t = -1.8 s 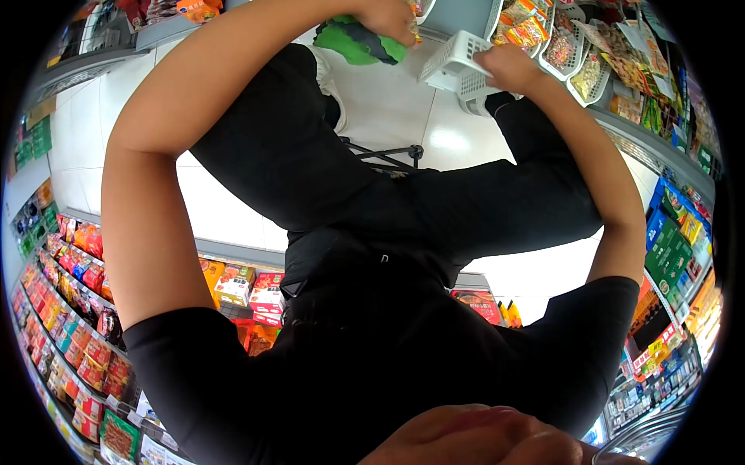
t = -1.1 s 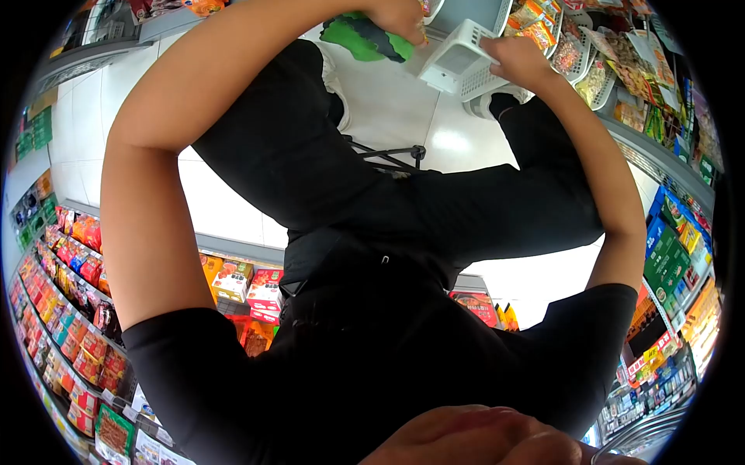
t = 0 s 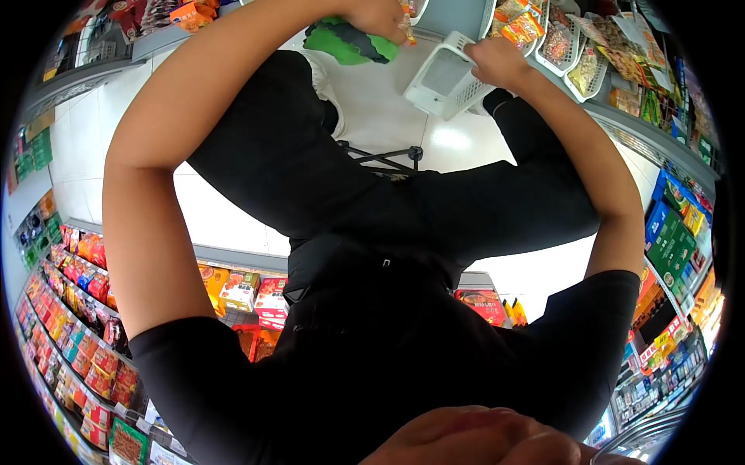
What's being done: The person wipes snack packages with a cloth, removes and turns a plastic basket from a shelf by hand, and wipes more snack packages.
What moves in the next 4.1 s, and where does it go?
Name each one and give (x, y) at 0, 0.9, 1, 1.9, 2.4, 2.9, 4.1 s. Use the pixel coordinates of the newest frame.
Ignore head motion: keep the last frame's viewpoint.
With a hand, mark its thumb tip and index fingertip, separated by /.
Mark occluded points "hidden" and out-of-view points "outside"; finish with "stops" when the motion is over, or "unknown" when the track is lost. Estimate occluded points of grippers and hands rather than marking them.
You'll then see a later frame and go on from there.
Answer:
white plastic basket: (448, 78) (449, 59) (449, 54) (445, 48) (446, 49) (450, 56) (442, 89)
right hand: (483, 66)/(478, 56) (477, 58)/(473, 49) (478, 52)/(473, 45) (471, 48)/(464, 42) (474, 59)/(467, 45) (483, 79)/(487, 63) (473, 94)/(438, 62)

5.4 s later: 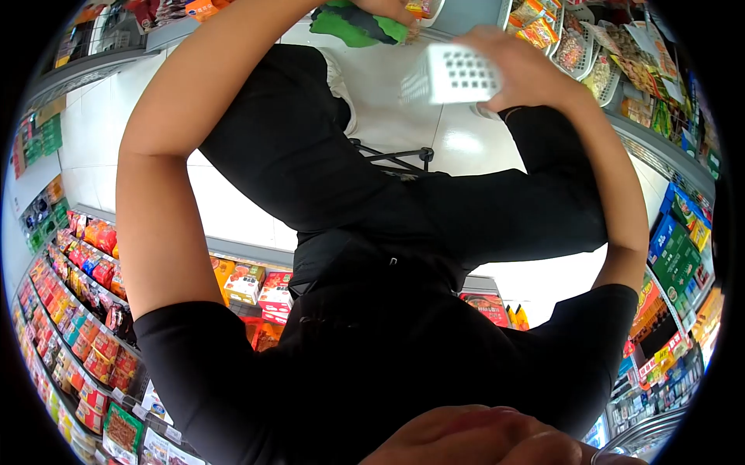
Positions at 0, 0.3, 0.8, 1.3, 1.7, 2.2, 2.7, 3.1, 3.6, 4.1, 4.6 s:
white plastic basket: (452, 76) (499, 73) (498, 79) (506, 84) (514, 89) (496, 63) (482, 19) (490, 1) outside outside outside
green and gray cloth: (357, 26) (359, 25) (358, 26) (404, 10) (390, 23) (353, 35) (341, 39) (339, 34) (338, 31) (339, 24) (333, 28)
strip of orange snack packets: (416, 14) (416, 14) (416, 14) (416, 14) (416, 14) (416, 14) (416, 14) (416, 14) (416, 14) (416, 14) outside
left hand: (405, 27)/(381, 19) (407, 26)/(389, 17) (407, 28)/(390, 20) outside (441, 25)/(418, 7) (412, 52)/(372, 30) (404, 43)/(371, 23) (403, 35)/(373, 18) (403, 30)/(370, 17) (401, 24)/(367, 10) (394, 27)/(364, 13)
right hand: (488, 96)/(458, 42) (561, 53)/(550, 28) (573, 36)/(567, 30) (573, 45)/(568, 36) (564, 48)/(556, 38) (521, 32)/(514, 19) outside outside (478, 45)/(486, 44) (469, 62)/(463, 46) (419, 37)/(408, 23)

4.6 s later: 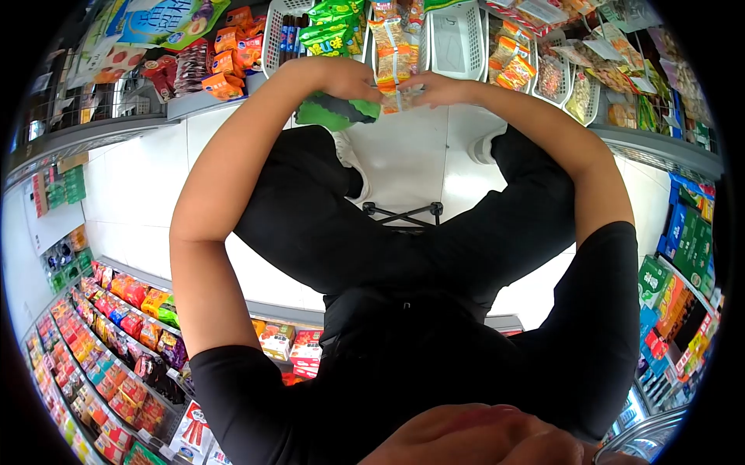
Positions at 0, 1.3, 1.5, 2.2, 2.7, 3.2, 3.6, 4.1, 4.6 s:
green and gray cloth: (336, 112) (355, 109) (382, 119) (391, 74) (391, 90) (399, 89) (407, 88) (402, 91) (419, 137)
strip of orange snack packets: (393, 63) (489, 84) (493, 78) (486, 63) (476, 75) (486, 81) (498, 59) (492, 79) (482, 104)
left hand: (387, 106)/(360, 93) (402, 106)/(408, 93) (432, 111)/(433, 101) (403, 34)/(420, 42) (433, 56)/(422, 40) (445, 84)/(478, 44) (457, 46)/(470, 22) (440, 68)/(449, 35) (493, 130)/(473, 80)
right hand: (411, 105)/(400, 91) (519, 41)/(504, 30) (524, 36)/(511, 26) (544, 72)/(549, 73) (531, 80)/(509, 63) (513, 79)/(493, 71) (517, 73)/(496, 46) (501, 64)/(499, 57) (461, 62)/(485, 56)

